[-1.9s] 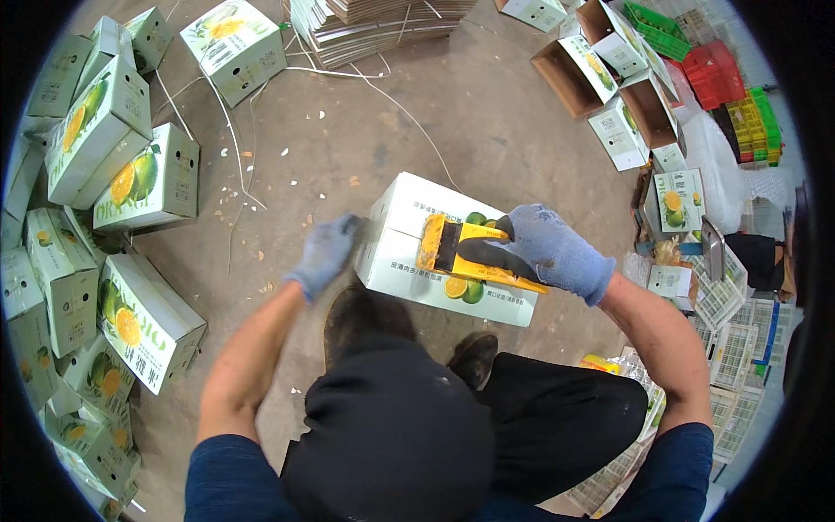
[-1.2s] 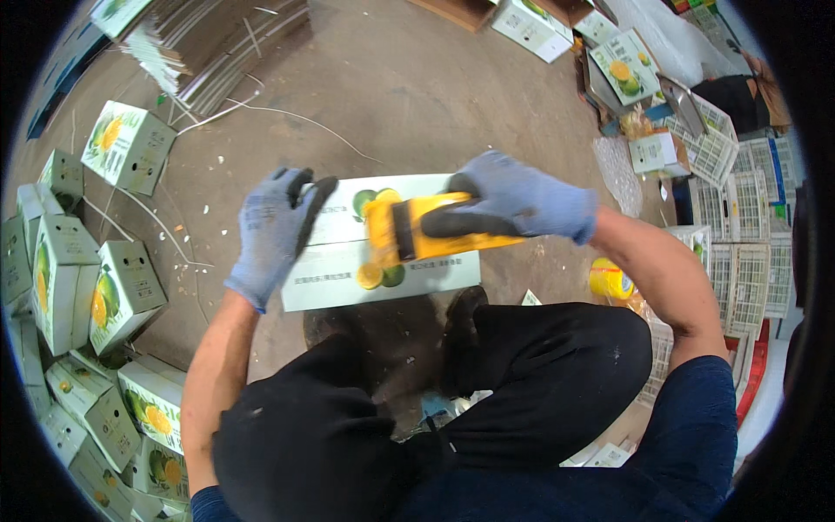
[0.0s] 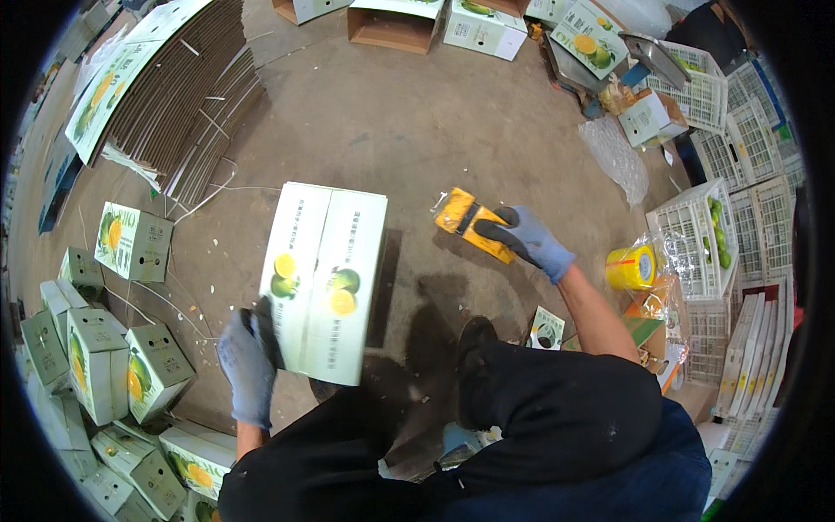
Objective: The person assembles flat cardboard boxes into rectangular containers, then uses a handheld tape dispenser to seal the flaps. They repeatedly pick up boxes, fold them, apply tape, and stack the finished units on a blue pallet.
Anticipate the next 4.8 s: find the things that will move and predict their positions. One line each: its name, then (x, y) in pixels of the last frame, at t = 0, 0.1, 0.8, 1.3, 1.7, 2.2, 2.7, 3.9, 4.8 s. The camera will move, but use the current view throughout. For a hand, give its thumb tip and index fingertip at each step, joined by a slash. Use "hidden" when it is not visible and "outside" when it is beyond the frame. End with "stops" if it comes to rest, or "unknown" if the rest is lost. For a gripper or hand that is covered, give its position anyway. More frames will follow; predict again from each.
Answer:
yellow tape dispenser: (475, 224) (483, 223) (465, 285) (424, 285) (480, 257) (510, 259) stops
white citrus-print cardboard box: (322, 282) (334, 284) (344, 290) (349, 289) (351, 243) (340, 221) outside outside outside
white citrus-print cardboard box: (120, 76) (120, 76) (120, 76) (120, 76) (120, 76) (120, 76) (120, 76) (112, 62) (400, 236)
left hand: (261, 313)/(258, 321) (278, 321)/(270, 329) (179, 286)/(188, 285) (305, 299)/(332, 296) (267, 270)/(264, 262) (346, 299)/(354, 276) (128, 146)/(89, 123) (64, 112)/(57, 109) (330, 313)/(327, 283)
right hand: (478, 234)/(492, 235) (490, 231)/(498, 232) (478, 290)/(482, 274) (424, 292)/(436, 289) (468, 273)/(479, 264) (388, 289)/(378, 265) (424, 13)/(418, 6) (369, 88)/(403, 54) (432, 173)/(451, 151)

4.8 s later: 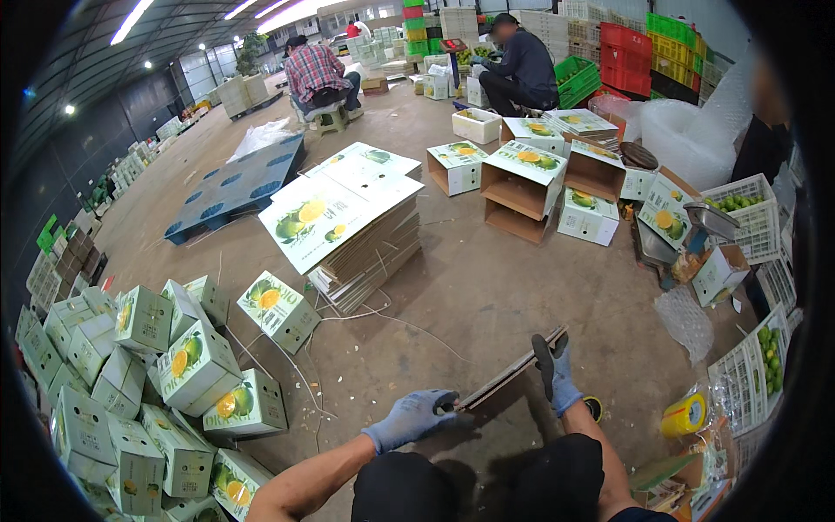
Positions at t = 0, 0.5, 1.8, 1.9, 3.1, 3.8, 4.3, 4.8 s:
yellow tape dispenser: (591, 408) (591, 408) (591, 408) (591, 408) (594, 368) (526, 371) (490, 373) (480, 385)
white citrus-print cardboard box: (509, 373) (469, 381) (475, 372) (476, 372) (482, 396) (465, 384) (465, 384) (499, 394)
left hand: (453, 409)/(454, 394) (431, 387)/(422, 382) (470, 376)/(462, 352) (468, 362)/(462, 336) (448, 368)/(443, 346) (486, 355)/(491, 371) (378, 361)/(377, 374) (429, 398)/(430, 399)
right hand: (536, 338)/(550, 325) (530, 341)/(539, 313) (514, 382)/(535, 355) (512, 387)/(525, 361) (598, 370)/(592, 370) (533, 372)/(528, 370) (489, 372)/(512, 374) (471, 386)/(505, 374)

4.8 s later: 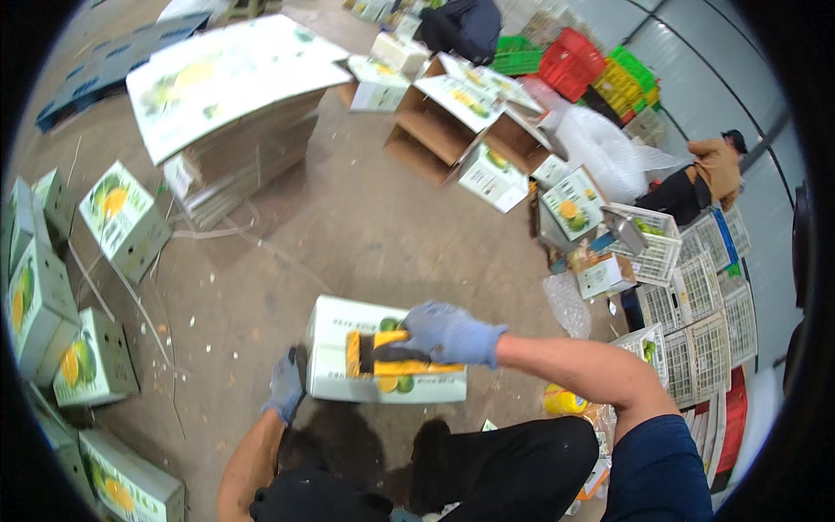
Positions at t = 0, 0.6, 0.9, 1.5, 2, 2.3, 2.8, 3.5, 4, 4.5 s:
yellow tape dispenser: (391, 354) (419, 354) (490, 364) (430, 356) (481, 366) (462, 405) (417, 393) (475, 370) (484, 377) (484, 377)
white citrus-print cardboard box: (385, 352) (392, 361) (392, 360) (365, 360) (398, 379) (398, 379) (344, 387) (378, 298) (394, 317) (523, 76)
left hand: (302, 352)/(302, 351) (363, 310)/(348, 298) (360, 312)/(343, 296) (305, 327)/(293, 323) (415, 365)/(397, 368) (335, 375)/(331, 371) (310, 377)/(309, 373) (342, 364)/(346, 343) (331, 349)/(333, 305) (216, 142)/(202, 93)
right hand: (384, 357)/(419, 340) (422, 350)/(443, 336) (493, 364)/(501, 364) (430, 364)/(442, 364) (488, 374)/(480, 357) (482, 406)/(473, 381) (418, 395)/(426, 389) (463, 377)/(484, 362) (431, 370)/(431, 360) (492, 120)/(517, 97)

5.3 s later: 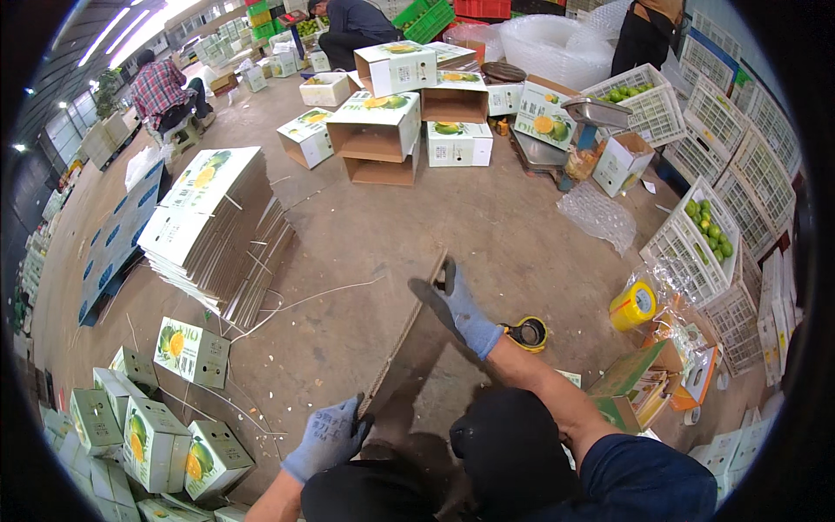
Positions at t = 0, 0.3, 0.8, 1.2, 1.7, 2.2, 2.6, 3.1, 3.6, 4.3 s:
yellow tape dispenser: (524, 334) (524, 334) (524, 334) (524, 334) (524, 334) (524, 334) (513, 335) (508, 298) (436, 343) (393, 370)
white citrus-print cardboard box: (404, 333) (415, 344) (398, 354) (375, 362) (370, 352) (376, 359) (389, 374) (407, 378) stops
left hand: (368, 415)/(356, 390) (364, 395)/(362, 386) (313, 362)/(306, 344) (338, 373)/(333, 373) (374, 406)/(345, 381) (328, 322)/(321, 310) (343, 361)/(329, 341) (369, 361)/(355, 344) (369, 341)/(380, 351) (300, 398)/(304, 413)
right hand: (412, 278)/(435, 259) (437, 293)/(451, 270) (443, 311)/(448, 293) (423, 333)/(424, 325) (390, 353)/(411, 346) (409, 355)/(419, 334) (498, 352)/(519, 329) (513, 305)/(504, 300) (444, 344)/(443, 342) (391, 372)/(420, 351)

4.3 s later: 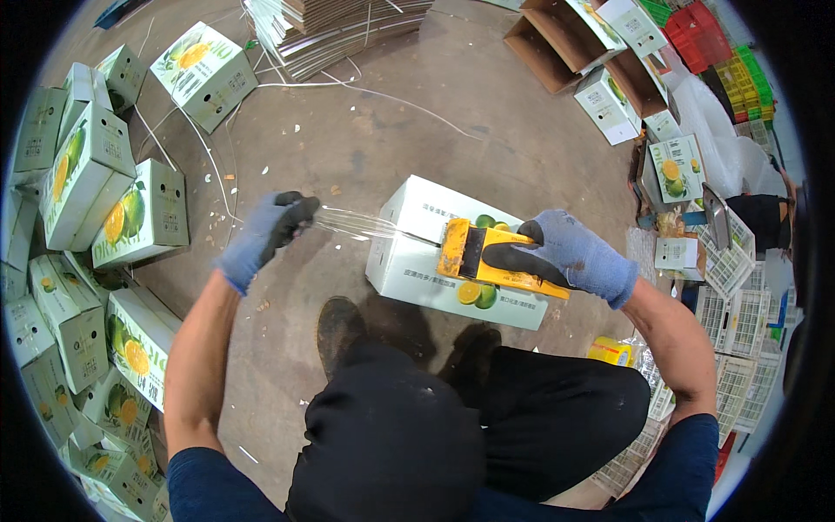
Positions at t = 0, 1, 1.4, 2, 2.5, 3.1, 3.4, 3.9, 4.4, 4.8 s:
yellow tape dispenser: (491, 257) (573, 294) (522, 298) (571, 279) (558, 320) (480, 286) (496, 287) (518, 288) (543, 308) (544, 307)
white citrus-print cardboard box: (450, 254) (462, 270) (464, 273) (457, 258) (501, 264) (412, 259) (437, 262) (479, 189) (528, 51) (540, 41)
left hand: (319, 201)/(308, 223) (438, 194)/(429, 183) (435, 195)/(429, 183) (398, 260)/(378, 257) (463, 229)/(448, 245) (388, 236)/(391, 242) (384, 223)/(395, 230) (404, 153)/(408, 149) (529, 73)/(544, 56) (509, 152)/(505, 111)
right hand: (499, 261)/(524, 258) (578, 298)/(587, 303) (517, 295)/(521, 292) (570, 291)/(566, 290) (574, 334)/(568, 304) (479, 292)/(486, 292) (473, 294)/(475, 292) (508, 297)/(512, 299) (533, 317)/(548, 315) (546, 324)/(565, 312)

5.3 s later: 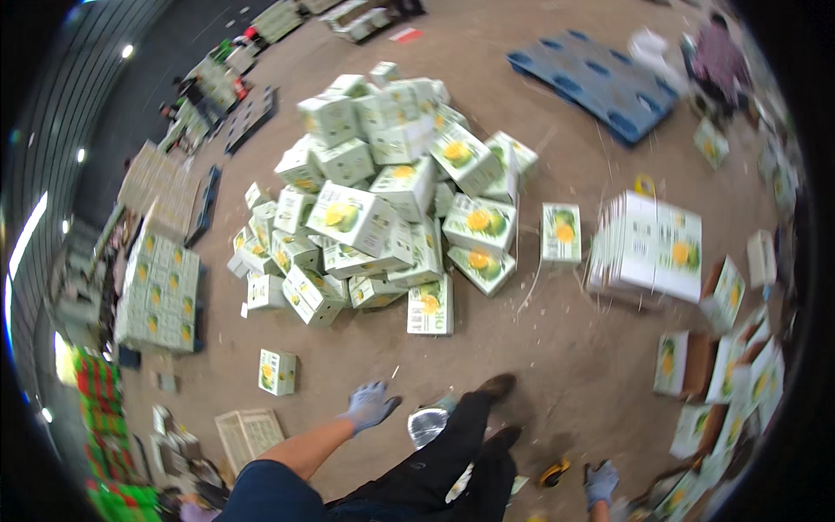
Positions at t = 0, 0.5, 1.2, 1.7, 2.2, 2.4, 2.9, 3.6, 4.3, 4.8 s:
left hand: (403, 401)/(385, 385) (377, 479)/(369, 484) (392, 274)/(385, 283) (480, 231)/(473, 242) (510, 129)/(501, 146) (494, 84)/(490, 103) (486, 110)/(484, 131) (495, 70)/(508, 81) (451, 104)/(459, 112) (441, 88)/(446, 93)
right hand: (586, 466)/(599, 468) (594, 421)/(612, 415) (650, 373)/(660, 381) (693, 265)/(696, 272) (680, 215)/(685, 229) (659, 130)/(667, 141) (608, 66)/(615, 72) (530, 13)/(534, 16) (415, 70)/(415, 75) (408, 89)/(411, 92)

